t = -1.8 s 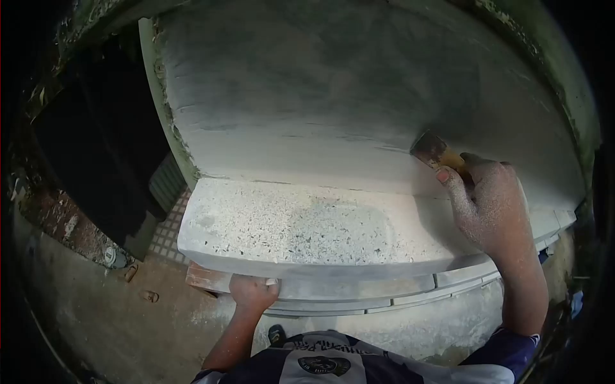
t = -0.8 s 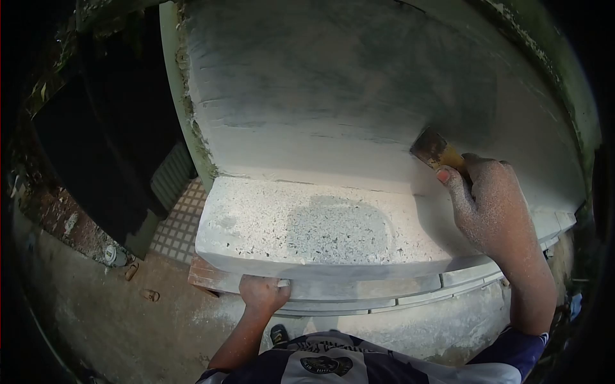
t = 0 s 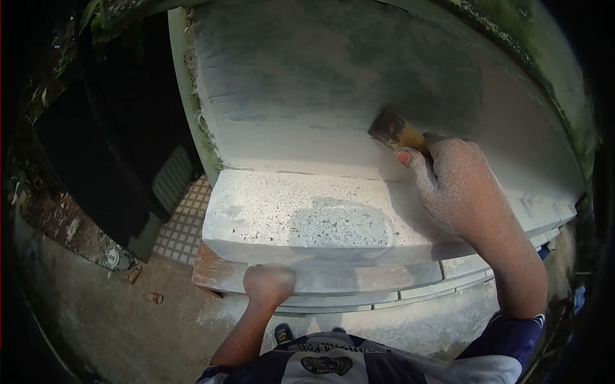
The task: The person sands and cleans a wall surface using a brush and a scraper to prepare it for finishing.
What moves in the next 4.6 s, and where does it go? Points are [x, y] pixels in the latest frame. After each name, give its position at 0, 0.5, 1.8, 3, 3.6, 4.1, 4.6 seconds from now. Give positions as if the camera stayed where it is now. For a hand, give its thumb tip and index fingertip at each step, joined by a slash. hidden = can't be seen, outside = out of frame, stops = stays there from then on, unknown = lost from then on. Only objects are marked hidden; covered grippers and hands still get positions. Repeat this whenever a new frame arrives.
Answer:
rusty metal scraper: [406, 136] [412, 141] [384, 136] [413, 136] [405, 144] [385, 131] [366, 126]
right hand: [413, 155]/[427, 174] [414, 155]/[431, 174] [388, 154]/[410, 180] [413, 151]/[429, 174] [412, 160]/[431, 180] [401, 155]/[421, 175] [387, 159]/[405, 171]

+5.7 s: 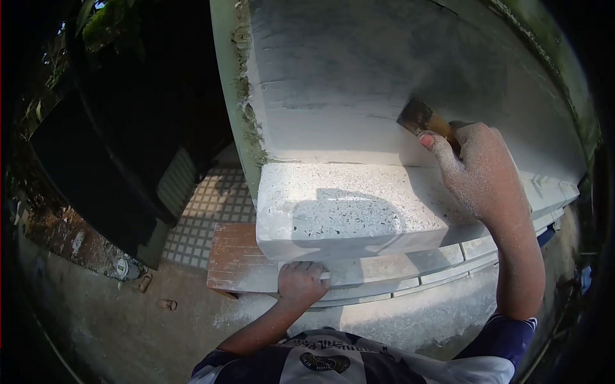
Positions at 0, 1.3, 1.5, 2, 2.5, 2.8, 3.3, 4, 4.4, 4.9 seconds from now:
rusty metal scraper: [432, 124] [414, 108] [438, 115] [414, 106] [449, 116] [428, 113] [422, 110] [411, 112] [391, 109] [369, 114]
right hand: [434, 139]/[454, 162] [415, 135]/[446, 156] [429, 132]/[453, 155] [420, 133]/[447, 150] [448, 134]/[462, 158] [438, 136]/[451, 157] [423, 132]/[441, 149] [415, 127]/[432, 145] [407, 134]/[429, 151] [389, 135]/[409, 154]

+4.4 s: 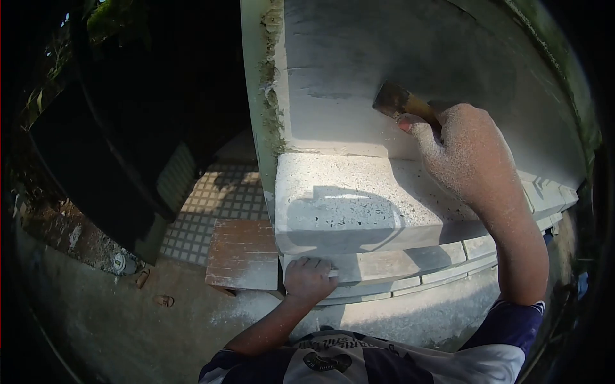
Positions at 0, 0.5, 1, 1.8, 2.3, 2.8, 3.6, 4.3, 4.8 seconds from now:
rusty metal scraper: [409, 105] [389, 108] [412, 109] [392, 107] [351, 103] [375, 103] [364, 116] [412, 250] [371, 271]
small white sandpaper roll: [332, 273] [333, 274] [334, 273] [334, 273] [334, 274] [337, 274] [335, 275] [332, 272] [337, 311]
left hand: [332, 274]/[328, 268] [331, 274]/[328, 270] [330, 273]/[327, 268] [331, 274]/[327, 270] [331, 273]/[327, 269] [332, 276]/[327, 270] [332, 277]/[327, 271] [332, 271]/[327, 265] [343, 311]/[334, 273]
right hand: [425, 128]/[444, 147] [409, 129]/[426, 149] [414, 131]/[431, 151] [401, 124]/[420, 149] [357, 122]/[393, 142] [375, 120]/[407, 148] [364, 132]/[394, 147] [404, 261]/[398, 251] [358, 286]/[349, 266]

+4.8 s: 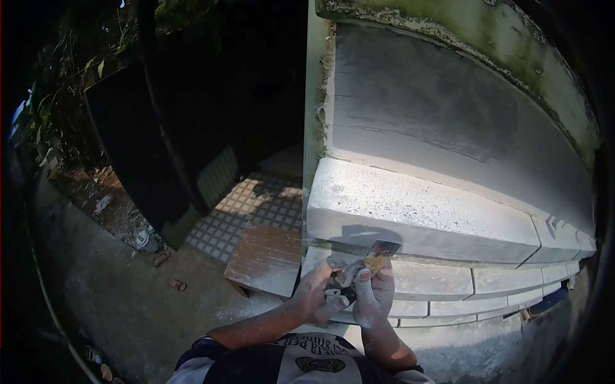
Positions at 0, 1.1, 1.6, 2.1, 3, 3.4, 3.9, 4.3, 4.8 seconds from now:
rusty metal scraper: [376, 262] [294, 232] [298, 156] [307, 144] [308, 136] [313, 132] [320, 132] [321, 130] [313, 133]
small white sandpaper roll: [341, 300] [270, 289] [258, 198] [272, 179] [265, 159] [268, 146] [277, 149] [275, 148] [268, 158]
left hand: [347, 300]/[346, 267] [283, 272]/[278, 249] [266, 191]/[278, 168] [270, 176]/[279, 166] [271, 158]/[275, 161] [273, 154]/[275, 162] [280, 152]/[284, 157] [280, 154]/[286, 157] [274, 156]/[282, 155]
right hand: [363, 271]/[359, 256] [290, 248]/[269, 237] [297, 161]/[278, 145] [303, 151]/[290, 139] [301, 142]/[296, 129] [306, 134]/[301, 123] [315, 132]/[311, 121] [312, 130]/[305, 121] [306, 133]/[298, 124]

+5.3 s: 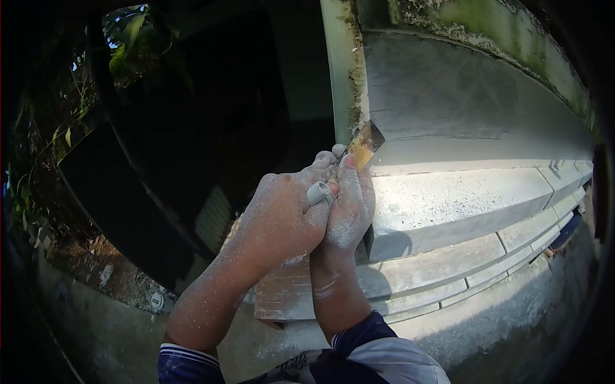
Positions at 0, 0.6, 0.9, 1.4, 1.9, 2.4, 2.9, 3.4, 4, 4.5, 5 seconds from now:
rusty metal scraper: [359, 153] [362, 150] [361, 151] [367, 142] [364, 139] [362, 135] [362, 137] [367, 128] [362, 136] [365, 122] [360, 130]
small white sandpaper roll: [318, 193] [320, 187] [322, 188] [327, 182] [314, 175] [324, 170] [324, 175] [330, 168] [322, 178] [325, 160] [317, 170]
left hand: [329, 187]/[329, 189] [331, 184]/[330, 187] [336, 180]/[332, 186] [338, 180]/[336, 178] [330, 179]/[332, 177] [333, 176]/[331, 184] [336, 169]/[334, 177] [341, 169]/[341, 174] [333, 175]/[335, 178] [335, 162]/[337, 164] [329, 164]/[331, 163]
right hand: [356, 155]/[342, 147] [359, 152]/[343, 142] [359, 152]/[342, 143] [362, 145]/[346, 137] [356, 142]/[338, 134] [358, 138]/[341, 132] [361, 136]/[342, 128] [367, 134]/[347, 128] [358, 141]/[339, 134] [362, 127]/[341, 123] [356, 131]/[333, 126]

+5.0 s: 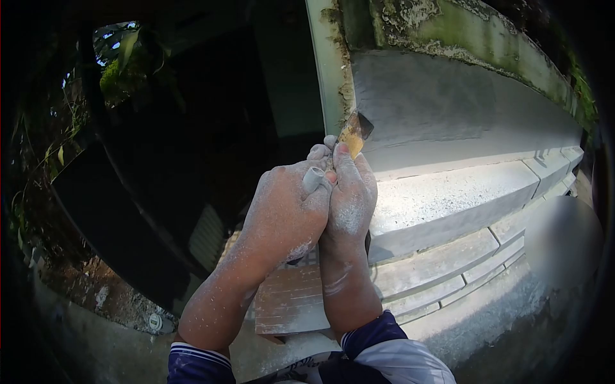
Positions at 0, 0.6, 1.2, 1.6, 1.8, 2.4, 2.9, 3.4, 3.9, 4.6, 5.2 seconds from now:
rusty metal scraper: [352, 140] [351, 136] [354, 133] [357, 132] [351, 145] [364, 134] [347, 198] [332, 177] [339, 176] [344, 162] [353, 157]
small white sandpaper roll: [314, 180] [308, 172] [315, 165] [316, 154] [311, 177] [326, 161] [298, 247] [321, 227] [326, 220] [333, 207] [343, 199]
left hand: [325, 173]/[326, 173] [326, 169]/[329, 170] [329, 165]/[327, 169] [331, 161]/[329, 175] [328, 172]/[326, 180] [340, 166]/[335, 173] [326, 239]/[327, 228] [322, 221]/[311, 202] [322, 224]/[314, 205] [317, 216]/[313, 202] [325, 212]/[319, 198]
right hand: [348, 142]/[327, 139] [344, 136]/[324, 133] [350, 135]/[327, 130] [354, 131]/[333, 126] [348, 142]/[329, 138] [358, 136]/[337, 132] [344, 212]/[319, 201] [325, 287]/[321, 259] [354, 234]/[327, 208] [342, 173]/[317, 170] [350, 168]/[326, 162]

